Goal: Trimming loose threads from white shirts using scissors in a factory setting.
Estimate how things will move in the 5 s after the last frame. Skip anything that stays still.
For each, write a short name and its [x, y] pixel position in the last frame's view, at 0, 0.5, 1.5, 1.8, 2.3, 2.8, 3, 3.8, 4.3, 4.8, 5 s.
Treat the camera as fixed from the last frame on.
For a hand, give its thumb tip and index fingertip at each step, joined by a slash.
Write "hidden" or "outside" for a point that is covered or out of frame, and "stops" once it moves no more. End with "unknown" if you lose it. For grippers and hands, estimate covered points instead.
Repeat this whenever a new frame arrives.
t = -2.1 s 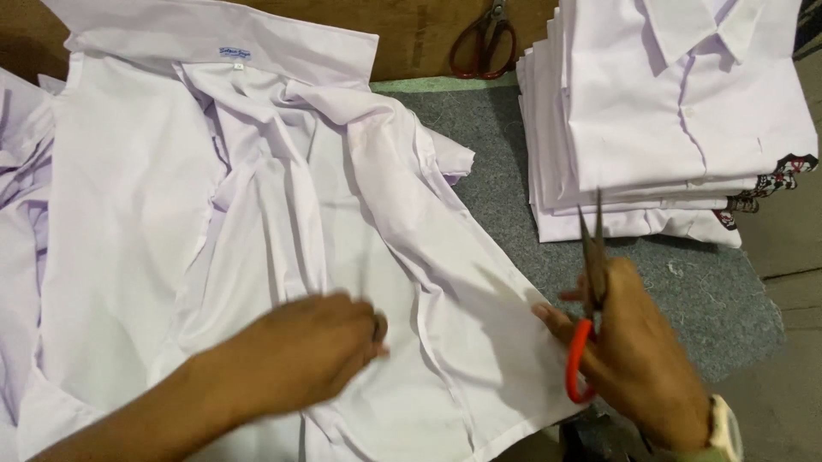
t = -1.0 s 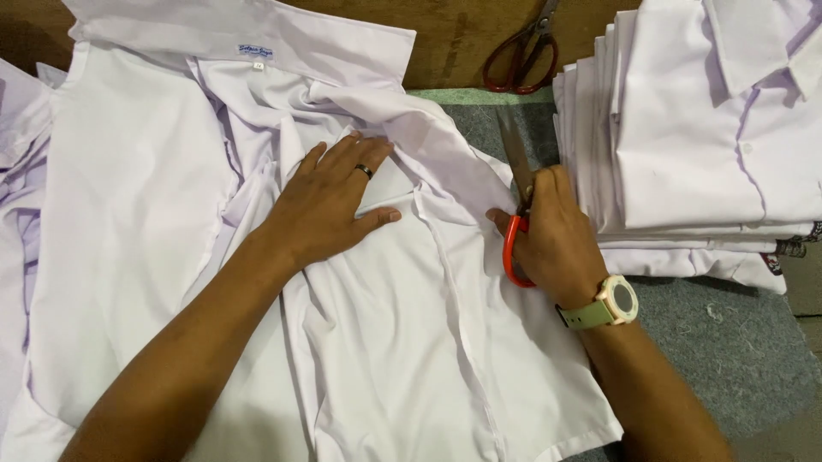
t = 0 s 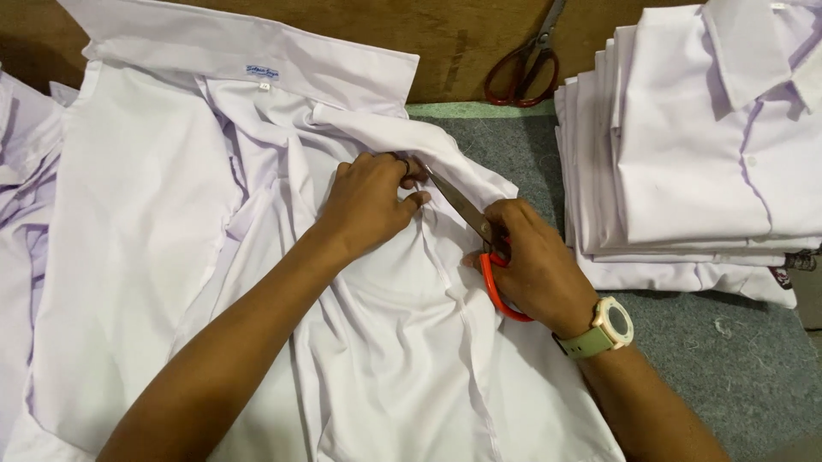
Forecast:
scissors with bright red handles: [493, 240] [507, 233] [499, 234] [495, 231] [486, 223] [482, 222] [480, 220] [476, 219] stops
left hand: [421, 198]/[419, 180] [415, 180]/[415, 181] [415, 175]/[416, 179] stops
right hand: [485, 264]/[484, 218] [513, 263]/[504, 212] [510, 265]/[498, 223] [507, 262]/[496, 221] [497, 254]/[487, 215] [495, 249]/[481, 214] [493, 248]/[480, 212] [491, 249]/[477, 214] [486, 251]/[475, 214] stops

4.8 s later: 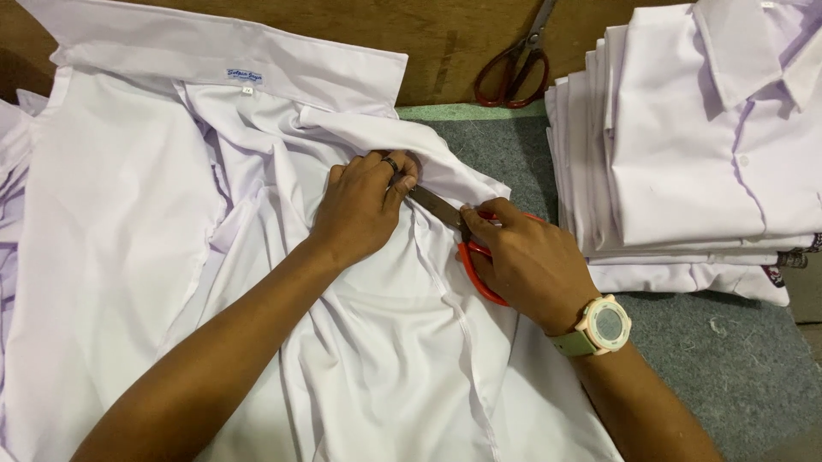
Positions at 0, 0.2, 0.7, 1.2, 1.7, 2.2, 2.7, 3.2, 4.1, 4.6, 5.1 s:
scissors with bright red handles: [464, 225] [463, 224] [492, 260] [541, 222] [568, 204] [523, 224] [517, 224] [506, 224] [496, 211] stops
left hand: [408, 177]/[409, 183] [406, 176]/[406, 183] [400, 164]/[408, 172] [395, 149]/[395, 158] [472, 89]/[532, 38] [446, 143]/[445, 155] [443, 137]/[454, 125] [442, 138]/[454, 133] [438, 143]/[450, 129] [438, 142]/[451, 126] [431, 122]/[439, 108]
right hand: [479, 256]/[462, 217] [478, 255]/[462, 216] [507, 289]/[488, 245] [543, 251]/[538, 207] [558, 230]/[569, 188] [528, 250]/[523, 207] [515, 249]/[515, 209] [504, 249]/[506, 209] [503, 247]/[495, 196] [498, 242]/[492, 193] [502, 240]/[495, 190]

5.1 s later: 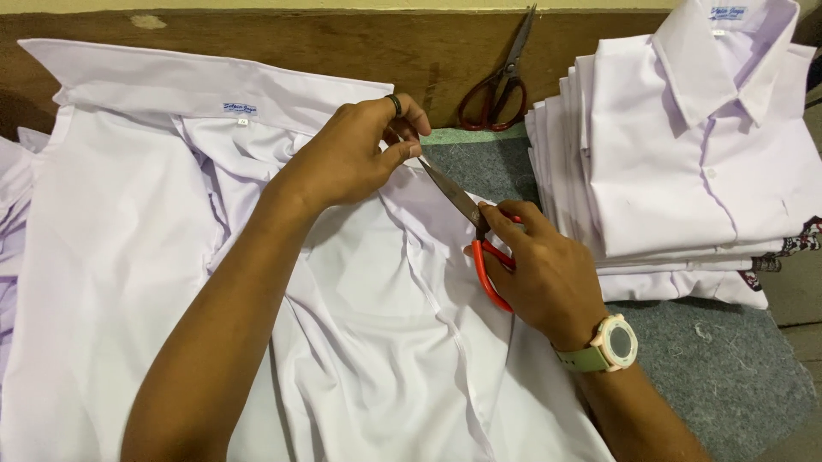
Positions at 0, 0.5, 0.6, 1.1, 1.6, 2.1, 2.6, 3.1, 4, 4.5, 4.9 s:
scissors with bright red handles: [482, 223] [467, 223] [466, 223] [463, 212] [456, 207] [463, 208] [559, 216] [573, 333] [639, 361] [563, 425] [566, 425]
unfolded white shirt: [277, 276] [270, 279] [270, 279] [269, 278] [268, 279] [271, 281] [281, 273] [282, 286] [287, 296] [294, 280] [294, 280]
left hand: [415, 147]/[423, 134] [407, 140]/[419, 130] [403, 137]/[417, 128] [413, 137]/[421, 124] [415, 142]/[425, 132] [416, 130]/[425, 124] [463, 102]/[511, 58] [421, 251]/[418, 226] [470, 361]/[478, 306] [457, 396]/[472, 313] [452, 404]/[469, 361]
right hand: [488, 255]/[479, 208] [469, 250]/[471, 213] [474, 250]/[470, 210] [469, 235]/[467, 199] [464, 226]/[457, 189] [470, 230]/[467, 195] [561, 249]/[566, 199] [553, 357]/[571, 310] [600, 384]/[630, 329] outside/[554, 401] [556, 461]/[551, 399]

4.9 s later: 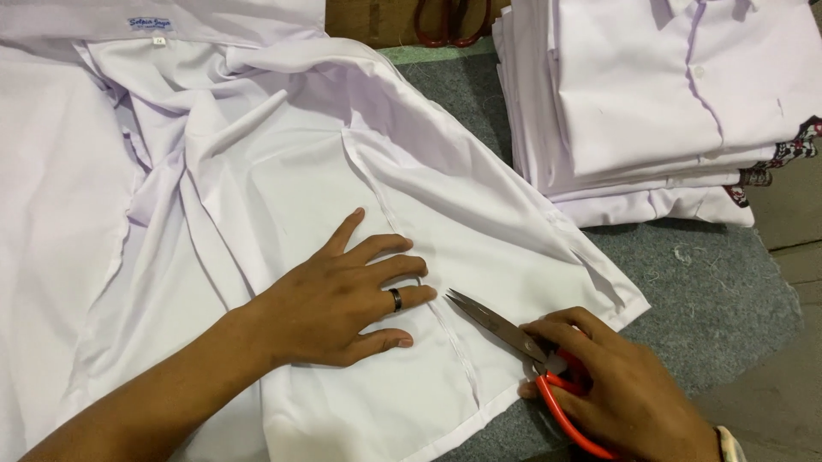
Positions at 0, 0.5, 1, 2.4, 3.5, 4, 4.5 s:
scissors with bright red handles: [537, 357] [551, 348] [566, 421] [534, 419] [569, 347] [553, 372] [548, 383]
unfolded white shirt: [225, 216] [225, 216] [245, 222] [217, 236] [225, 217] [227, 212] [229, 211]
left hand: [409, 341]/[428, 296] [415, 330]/[441, 260] [382, 356]/[394, 315] [407, 230]/[416, 176] [454, 295]/[462, 295] [457, 290]/[459, 284] [450, 249]/[452, 257]
right hand: [526, 393]/[523, 332] [523, 383]/[535, 325] [563, 454]/[547, 403] [513, 433]/[534, 417] [570, 381]/[564, 331] [567, 404]/[552, 352] [564, 426]/[545, 375]

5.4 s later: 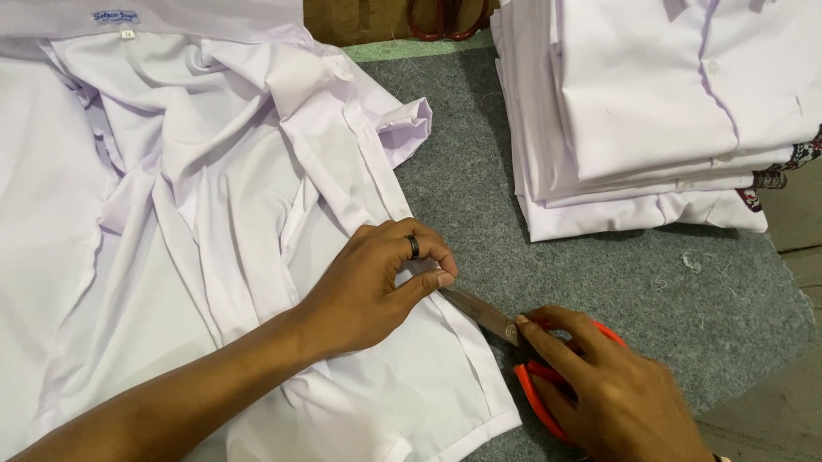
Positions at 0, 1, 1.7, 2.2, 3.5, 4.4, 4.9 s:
scissors with bright red handles: [518, 335] [656, 362] [487, 162] [480, 197] [450, 217] [458, 205] [454, 206]
unfolded white shirt: [197, 225] [185, 232] [146, 256] [168, 228] [171, 206] [169, 198] [169, 200]
left hand: [450, 275]/[453, 277] [490, 223]/[537, 169] [495, 416]/[500, 413] [366, 194]/[362, 170] [354, 176]/[363, 171] [347, 170]/[353, 178] [349, 171]/[353, 179]
right hand: [537, 374]/[520, 326] [675, 420]/[656, 341] [482, 203]/[487, 135] [483, 229]/[478, 184] [468, 231]/[453, 209] [481, 218]/[459, 197] [481, 218]/[458, 203]

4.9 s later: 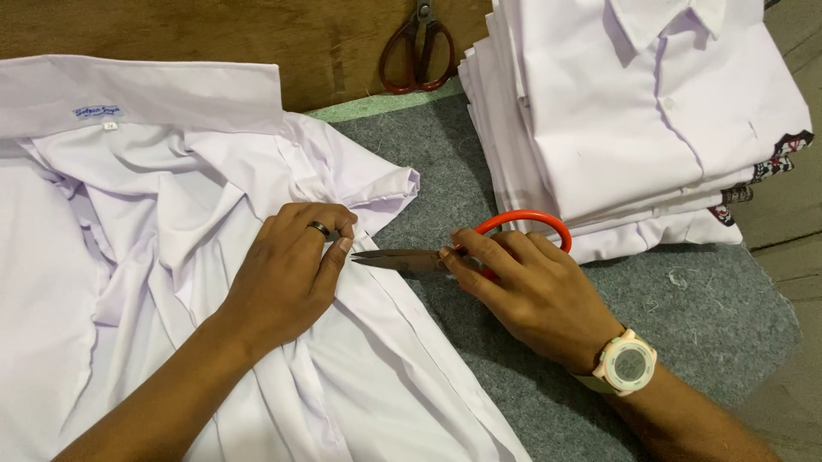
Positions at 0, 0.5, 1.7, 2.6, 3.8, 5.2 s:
scissors with bright red handles: [448, 262] [448, 257] [441, 258] [439, 256] [438, 256] [429, 254]
unfolded white shirt: [164, 285] [155, 302] stops
right hand: [476, 271]/[452, 258] [472, 273]/[451, 251] [465, 284]/[444, 253] [460, 280]/[441, 250] [460, 279]/[439, 250] [450, 278]/[430, 248]

